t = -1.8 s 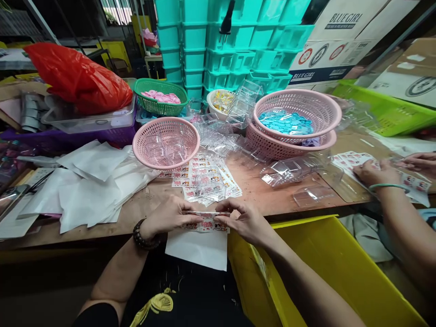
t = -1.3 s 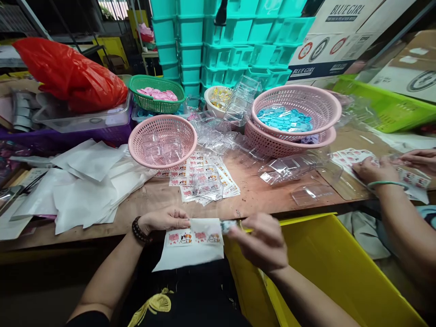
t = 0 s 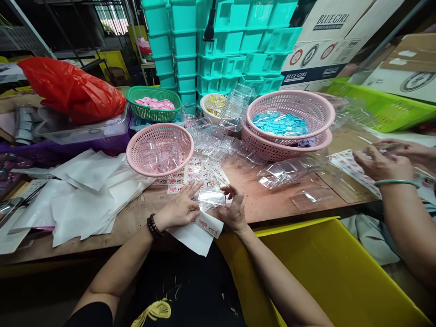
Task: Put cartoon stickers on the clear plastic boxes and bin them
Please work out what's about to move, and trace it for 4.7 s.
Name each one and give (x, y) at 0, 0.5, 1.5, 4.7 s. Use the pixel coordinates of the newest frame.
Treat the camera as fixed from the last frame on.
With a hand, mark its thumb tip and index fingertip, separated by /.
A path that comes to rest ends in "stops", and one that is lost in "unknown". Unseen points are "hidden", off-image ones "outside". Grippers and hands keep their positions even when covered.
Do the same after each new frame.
white sticker backing sheet: (198, 233) (200, 254) (207, 256) (216, 256)
left hand: (197, 211)/(196, 215) (192, 230)/(193, 234) (197, 238)/(199, 240) (237, 245)/(223, 242)
right hand: (220, 199)/(229, 185) (223, 202)/(228, 183) (206, 196)/(212, 199) unknown

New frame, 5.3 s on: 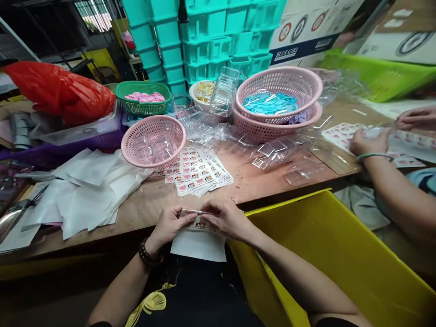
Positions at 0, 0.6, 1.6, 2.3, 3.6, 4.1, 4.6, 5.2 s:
white sticker backing sheet: (199, 239) (202, 227) (134, 194) stops
clear plastic box: hidden hidden (187, 174) (186, 184) (179, 184) (176, 186) (178, 187) (185, 191)
left hand: (198, 215)/(197, 212) (190, 204)/(194, 207) (176, 166)/(183, 161) (168, 173)/(184, 172) (173, 178)/(183, 173) (173, 182)/(182, 175) unknown
right hand: (203, 215)/(201, 215) (201, 215)/(196, 219) (192, 172)/(188, 161) (199, 178)/(194, 173) (182, 185)/(194, 189) (175, 190)/(190, 188) (178, 191)/(195, 188) (187, 188)/(192, 189)

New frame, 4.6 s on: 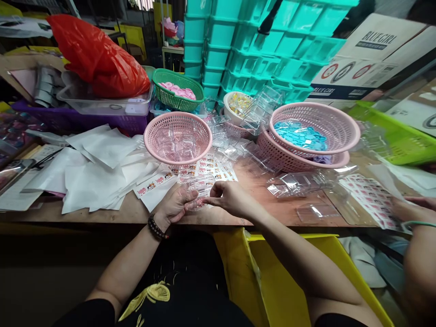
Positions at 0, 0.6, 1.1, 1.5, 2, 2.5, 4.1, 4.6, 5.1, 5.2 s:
white sticker backing sheet: (154, 188) (154, 188) (161, 189) (150, 188) (158, 241) (167, 238) (148, 190) stops
clear plastic box: (198, 193) (203, 199) (213, 192) hidden hidden hidden (197, 195) (187, 198) (187, 197) (189, 194)
right hand: (198, 198)/(214, 200) (208, 198)/(208, 198) (207, 180)/(215, 184) (173, 191)/(174, 169) (169, 202)/(177, 205) (189, 209)/(186, 211) (217, 214)/(217, 213) (191, 200)/(196, 202) (191, 197)/(197, 201) (194, 198)/(204, 192)

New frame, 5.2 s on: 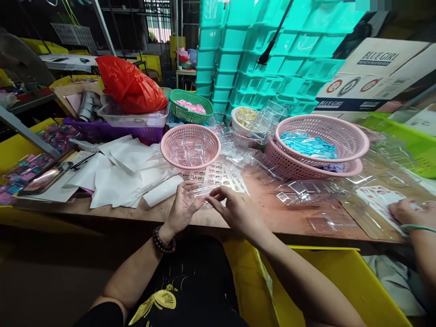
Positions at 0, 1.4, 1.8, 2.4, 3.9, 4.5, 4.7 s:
white sticker backing sheet: (162, 191) (162, 191) (164, 187) (191, 208) (195, 235) (204, 250) (205, 254)
clear plastic box: (200, 193) (330, 310) hidden hidden hidden hidden hidden
cartoon sticker: hidden hidden hidden hidden (211, 225) (204, 221) (203, 215)
left hand: (201, 194)/(193, 183) (247, 249)/(249, 216) (158, 187)/(146, 177) (172, 218)/(181, 217) (200, 217)/(200, 209) (204, 217)/(204, 216) (202, 219)/(201, 221)
right hand: (205, 195)/(214, 192) (328, 292)/(303, 281) unknown

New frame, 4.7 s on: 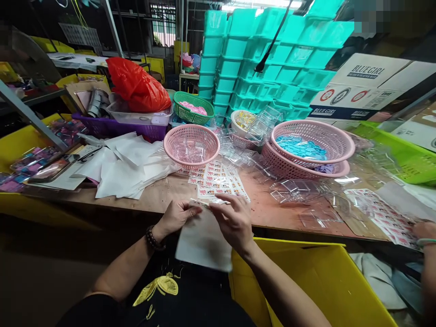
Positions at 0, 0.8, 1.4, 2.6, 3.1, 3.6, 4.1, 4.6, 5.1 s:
white sticker backing sheet: (204, 236) (139, 148) stops
cartoon sticker: (203, 203) hidden hidden (207, 188) (203, 189) (204, 188) (209, 189) (212, 190) (218, 189)
left hand: (202, 207)/(201, 211) (182, 141)/(176, 129) (216, 132)/(209, 117) (192, 174)/(202, 181) (192, 174)/(202, 182) (206, 188)/(202, 181) (202, 182)/(202, 180) (203, 179)/(202, 178) (203, 178)/(208, 180)
right hand: (214, 207)/(210, 208) (225, 177)/(239, 157) (262, 186)/(278, 173) (209, 191)/(213, 196) (204, 190)/(210, 195) (207, 193)/(211, 194) (211, 189)/(217, 187) (219, 198)/(210, 196) (217, 197)/(217, 186)

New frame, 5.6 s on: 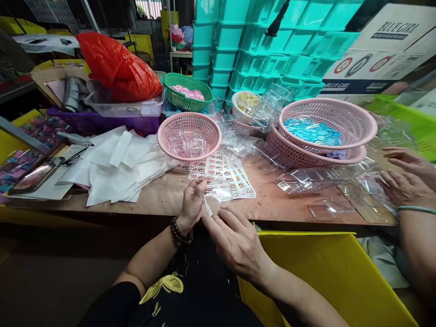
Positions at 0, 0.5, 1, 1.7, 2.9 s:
clear plastic box: (213, 192) (204, 189) stops
cartoon sticker: (208, 207) (210, 189) (206, 190) stops
left hand: (204, 178)/(205, 179) (196, 177)/(200, 181) (192, 178)/(199, 181) (193, 180)/(199, 181) (197, 183)/(197, 182)
right hand: (215, 234)/(192, 221) (216, 190)/(220, 179) (215, 189)/(220, 179) stops

